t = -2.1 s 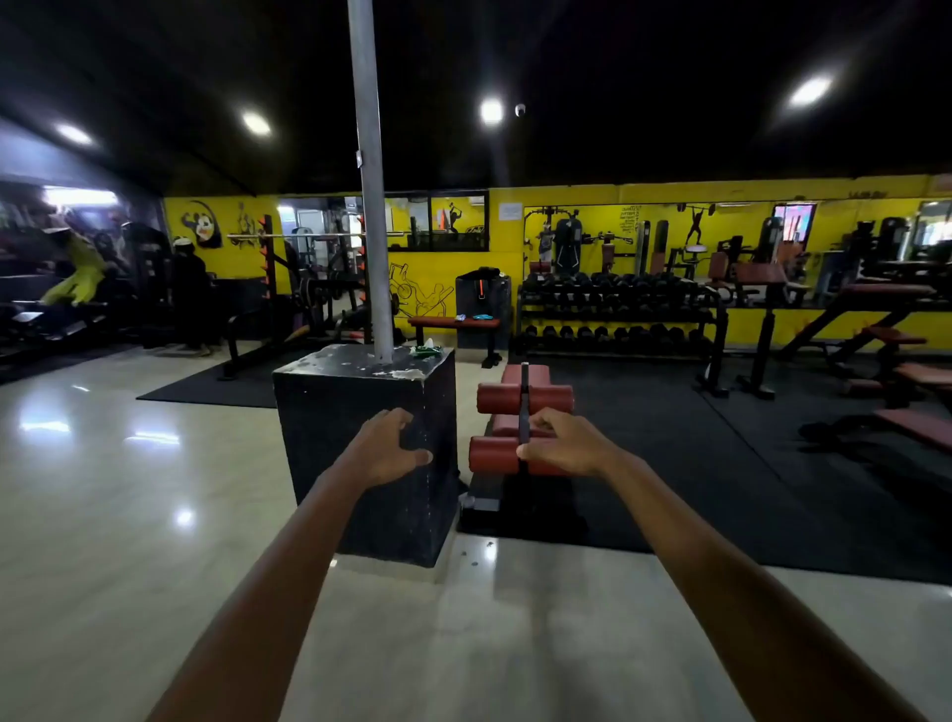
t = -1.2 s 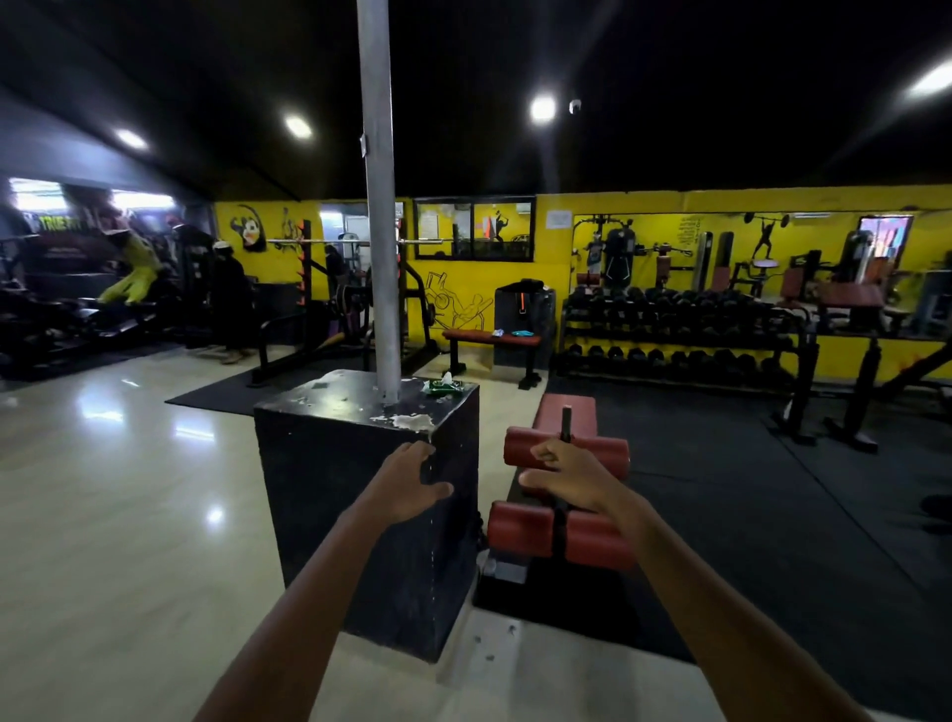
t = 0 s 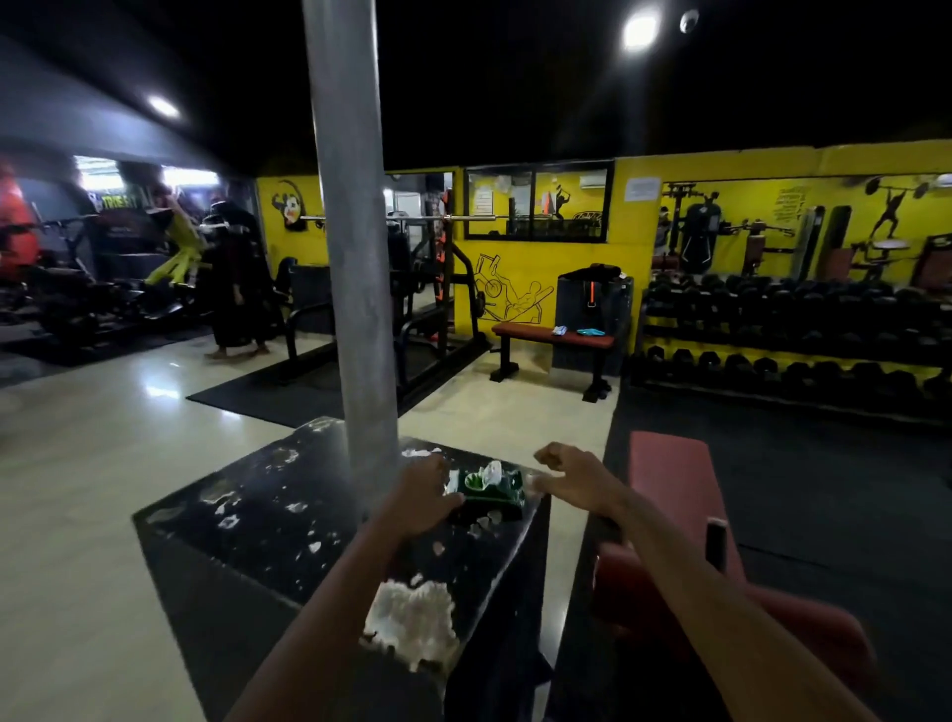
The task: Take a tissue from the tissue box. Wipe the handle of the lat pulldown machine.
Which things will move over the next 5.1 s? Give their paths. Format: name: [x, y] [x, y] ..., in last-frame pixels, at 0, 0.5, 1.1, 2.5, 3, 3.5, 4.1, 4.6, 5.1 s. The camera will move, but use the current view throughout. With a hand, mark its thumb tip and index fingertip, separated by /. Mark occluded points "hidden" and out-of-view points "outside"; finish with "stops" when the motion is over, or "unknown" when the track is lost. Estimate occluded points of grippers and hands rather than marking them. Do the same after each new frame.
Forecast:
white tissue: [492, 472] [492, 472] [486, 470] [555, 424] [770, 482] hidden hidden hidden hidden
left hand: [461, 487]/[448, 462] [498, 484]/[480, 479] [475, 464]/[473, 474] [519, 464]/[513, 452] [694, 484]/[691, 458] outside unknown
right hand: [528, 479]/[535, 457] [510, 464]/[511, 451] [500, 465]/[499, 467] [567, 408]/[571, 406] [810, 466]/[823, 469] unknown

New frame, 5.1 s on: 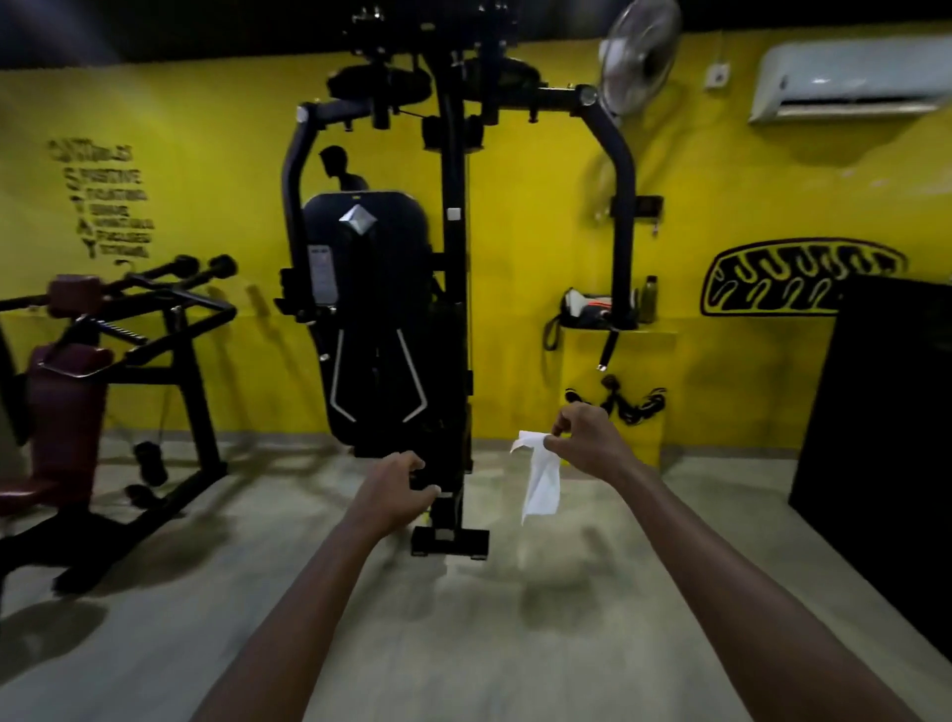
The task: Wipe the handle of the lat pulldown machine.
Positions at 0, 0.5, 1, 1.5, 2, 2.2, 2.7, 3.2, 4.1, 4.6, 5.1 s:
white tissue: [541, 473] [572, 405] [545, 352] [547, 334] [566, 319] [573, 316] stops
left hand: [438, 484]/[420, 460] [501, 405]/[489, 394] [498, 349]/[491, 341] [511, 329]/[507, 325] [545, 318]/[544, 315] [558, 311]/[559, 308] [568, 300]/[568, 308] [571, 302]/[571, 302] [572, 292]/[574, 292] [570, 307]/[572, 303] [573, 307]/[573, 305]
right hand: [548, 440]/[555, 441] [574, 378]/[580, 379] [552, 336]/[556, 335] [552, 318]/[557, 319] [572, 307]/[577, 309] [580, 305]/[583, 307] [580, 304]/[583, 305] [573, 309]/[577, 307] [570, 305]/[583, 302] [573, 307]/[584, 299] [577, 309]/[579, 305]

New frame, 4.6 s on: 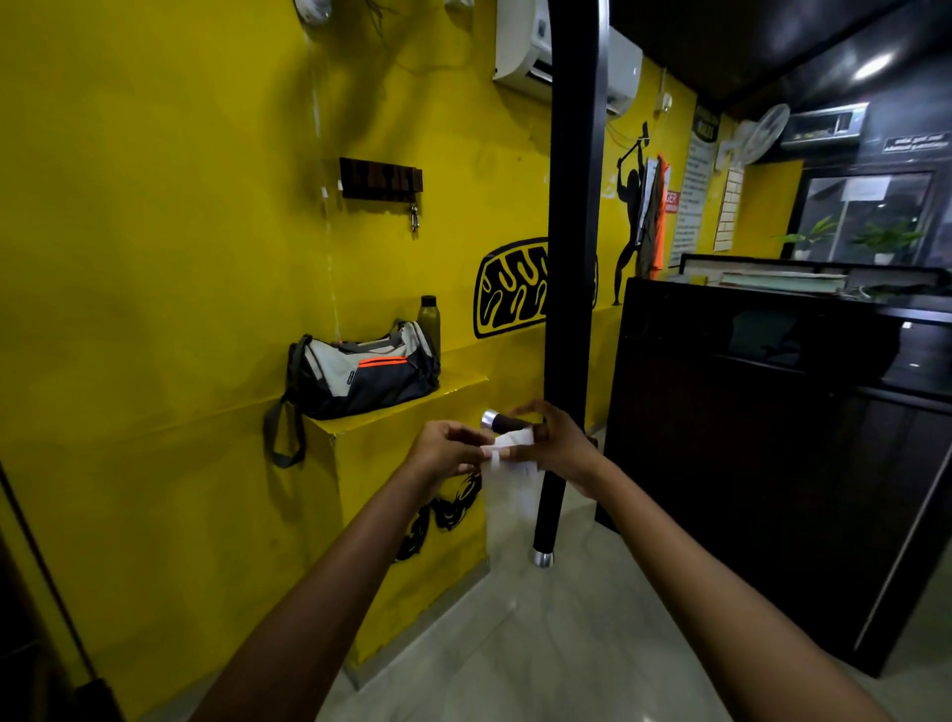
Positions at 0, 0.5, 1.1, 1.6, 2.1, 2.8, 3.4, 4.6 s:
white tissue: [510, 479] [506, 475] [507, 459] [504, 419] [511, 425] [546, 437] [538, 472] [539, 470]
left hand: [490, 457]/[493, 444] [493, 453]/[487, 444] [489, 430]/[487, 430] [492, 425]/[492, 409] [487, 419]/[500, 416] [519, 438]/[519, 416] [520, 444]/[528, 415] [523, 455]/[527, 413]
right hand: [501, 458]/[509, 419] [508, 457]/[515, 447] [506, 447]/[515, 436] [510, 417]/[512, 410] [522, 413]/[521, 421] [544, 427]/[548, 422] [547, 494]/[541, 480] [546, 484]/[543, 477]

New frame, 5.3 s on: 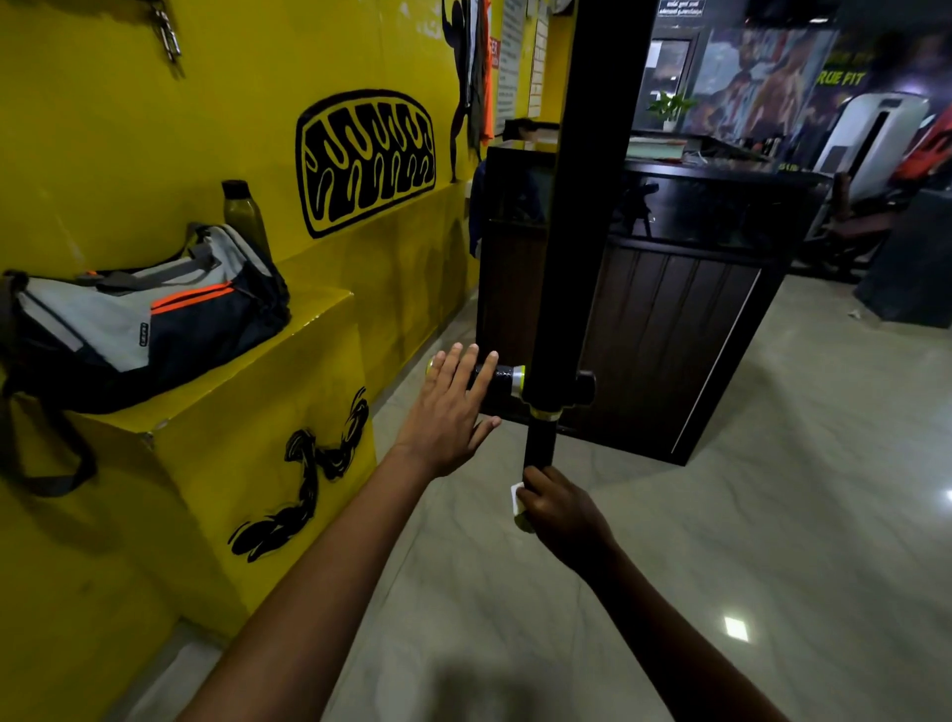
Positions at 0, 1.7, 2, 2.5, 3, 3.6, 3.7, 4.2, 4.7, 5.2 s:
white tissue: [518, 499] [521, 515] [531, 504] [554, 447] [550, 456] [548, 509] [577, 465] [554, 447] [547, 495] [546, 504]
left hand: [501, 415]/[488, 353] [499, 418]/[486, 355] [498, 420]/[487, 354] [506, 426]/[488, 352] [509, 433]/[489, 352] [510, 422]/[486, 355] stops
right hand: [533, 522]/[535, 515] [527, 516]/[524, 515] [538, 492]/[540, 496] [560, 430]/[558, 441] [550, 464]/[552, 458] [557, 494]/[557, 511] [570, 466]/[568, 483] [554, 452]/[554, 438] [552, 505]/[543, 491] [548, 519]/[542, 513]

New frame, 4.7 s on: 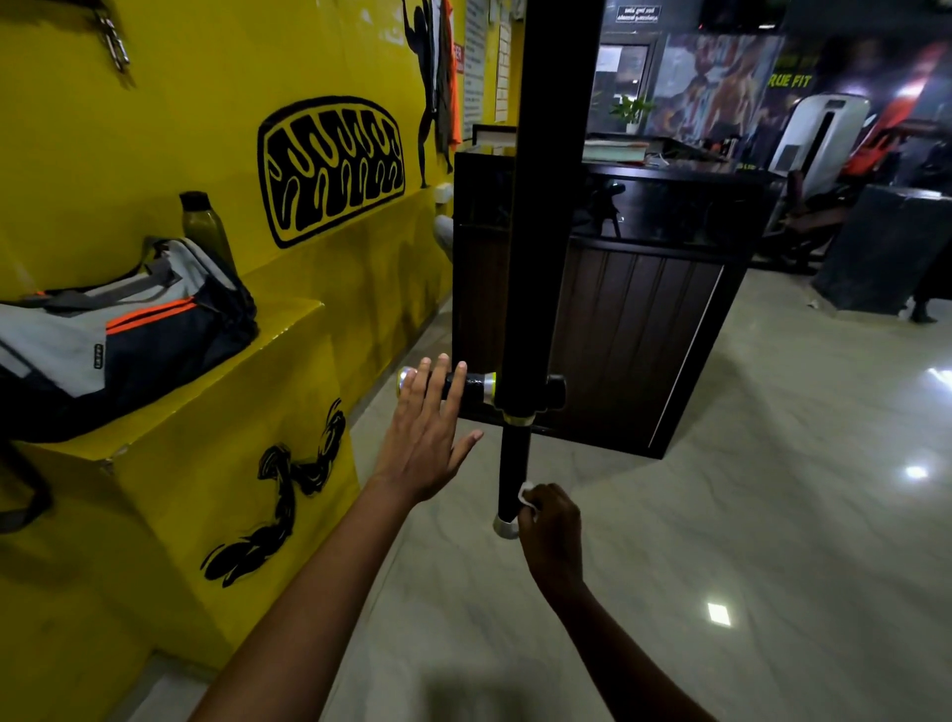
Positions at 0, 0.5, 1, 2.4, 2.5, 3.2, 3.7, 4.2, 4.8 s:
white tissue: [525, 500] [524, 509] [544, 426] [532, 510] [535, 495] hidden hidden [489, 449] [502, 460]
right hand: [531, 510]/[521, 497] [527, 524]/[521, 518] [545, 424]/[539, 423] [533, 520]/[528, 523] [530, 495]/[527, 484] [514, 468]/[503, 448] [509, 522]/[500, 508] [509, 458]/[494, 438] [497, 482]/[502, 467]

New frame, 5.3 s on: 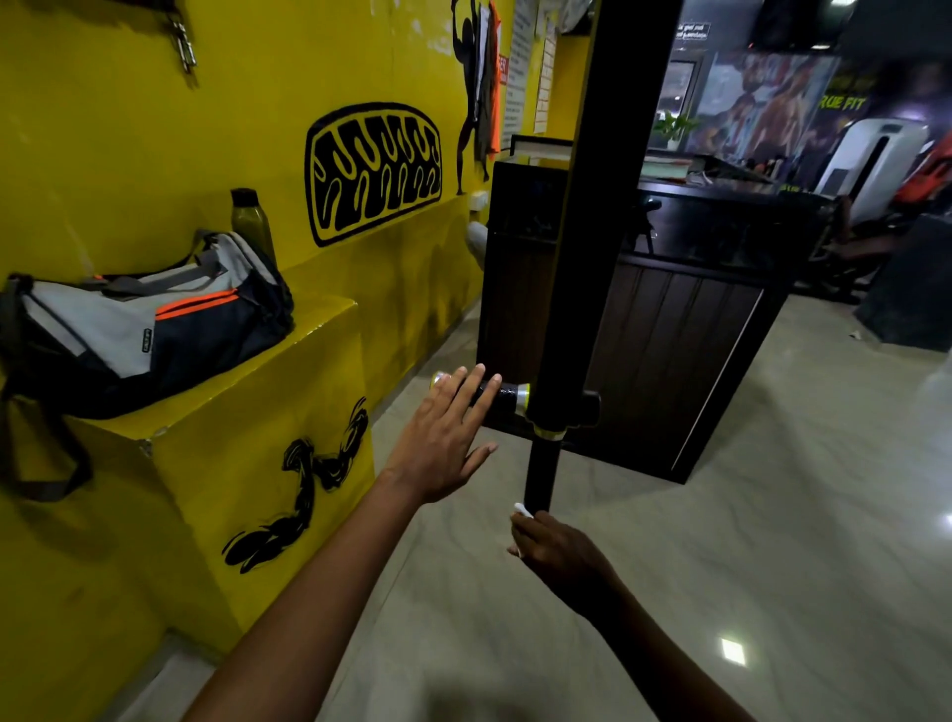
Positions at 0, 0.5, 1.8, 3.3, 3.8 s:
white tissue: hidden hidden [449, 383] [468, 361] hidden

